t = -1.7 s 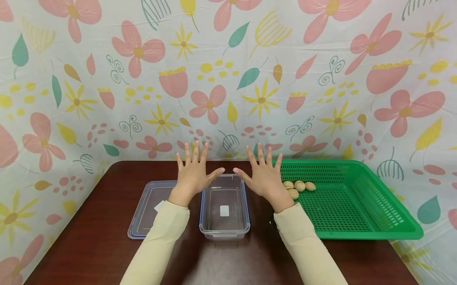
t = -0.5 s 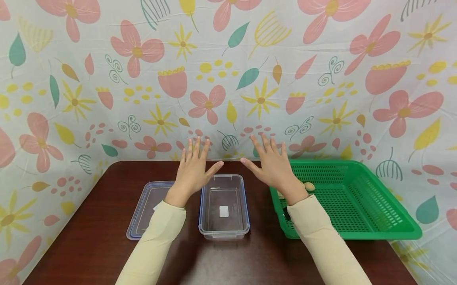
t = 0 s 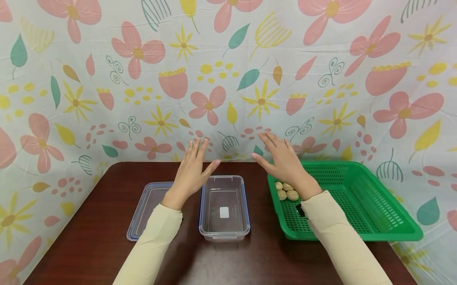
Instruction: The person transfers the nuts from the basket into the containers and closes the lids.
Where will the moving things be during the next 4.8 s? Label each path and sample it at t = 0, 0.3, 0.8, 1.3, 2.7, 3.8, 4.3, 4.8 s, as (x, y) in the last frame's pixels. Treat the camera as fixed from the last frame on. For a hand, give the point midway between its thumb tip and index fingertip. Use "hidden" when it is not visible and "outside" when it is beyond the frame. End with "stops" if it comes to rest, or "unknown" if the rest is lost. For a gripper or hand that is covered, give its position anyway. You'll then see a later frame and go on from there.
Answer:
left hand: (220, 150) (219, 151) (215, 157) (211, 167) (211, 190) stops
right hand: (264, 146) (273, 144) (297, 140) (314, 142) (322, 174) (318, 186) (318, 185) (320, 179)

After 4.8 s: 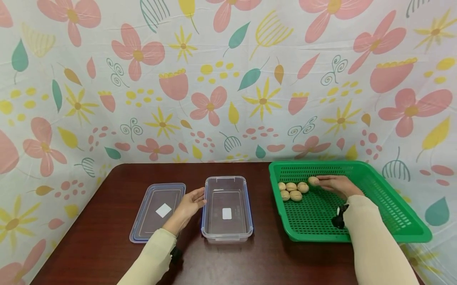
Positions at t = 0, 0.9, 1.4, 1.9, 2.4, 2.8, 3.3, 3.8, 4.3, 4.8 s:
light brown walnut: (313, 181) (316, 167) (311, 159) (299, 148) (280, 143) (260, 143) (238, 150) (221, 162) (215, 172) (213, 181)
right hand: (324, 179) (326, 166) (321, 157) (309, 146) (291, 141) (271, 142) (248, 149) (231, 160) (224, 172) (222, 179)

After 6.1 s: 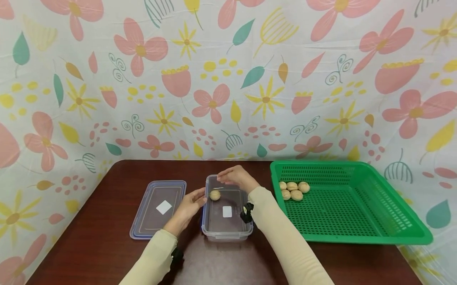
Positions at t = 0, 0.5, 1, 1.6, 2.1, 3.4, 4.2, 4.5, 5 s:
right hand: (225, 177) (231, 161) (247, 149) (274, 145) (296, 152) (314, 181) stops

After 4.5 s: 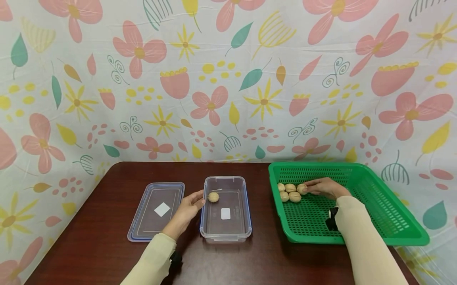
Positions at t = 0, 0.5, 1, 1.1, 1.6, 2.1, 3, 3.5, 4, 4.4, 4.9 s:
light brown walnut: (302, 188) (303, 186) (303, 181) (303, 180) (299, 174) (289, 165) (266, 159) (251, 161) (235, 166) (224, 173) (218, 183)
right hand: (311, 187) (311, 185) (312, 179) (312, 177) (309, 172) (300, 163) (276, 157) (260, 159) (245, 165) (234, 171) (227, 181)

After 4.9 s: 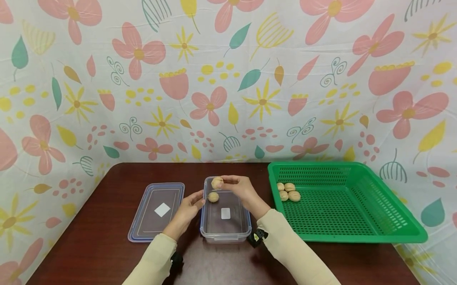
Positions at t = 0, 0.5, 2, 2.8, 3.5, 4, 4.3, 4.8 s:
light brown walnut: (218, 183) (215, 193) (217, 205) stops
right hand: (226, 181) (224, 192) (225, 191) (233, 170) (259, 155) (277, 152) (288, 156) (297, 164)

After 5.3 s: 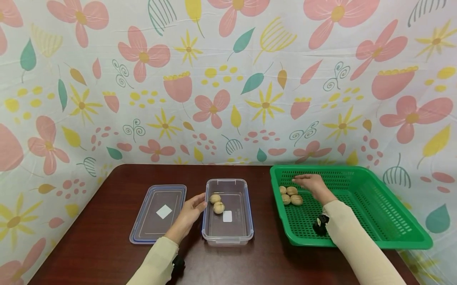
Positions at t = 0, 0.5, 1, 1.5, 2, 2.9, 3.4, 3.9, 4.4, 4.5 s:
light brown walnut: (291, 191) (291, 191) (291, 191) (292, 192) (295, 189) (296, 177) (290, 171) (283, 169) (274, 167) (272, 167)
right hand: (302, 178) (303, 187) (301, 190) (300, 191) (303, 188) (304, 175) (300, 169) (293, 167) (283, 166) (281, 166)

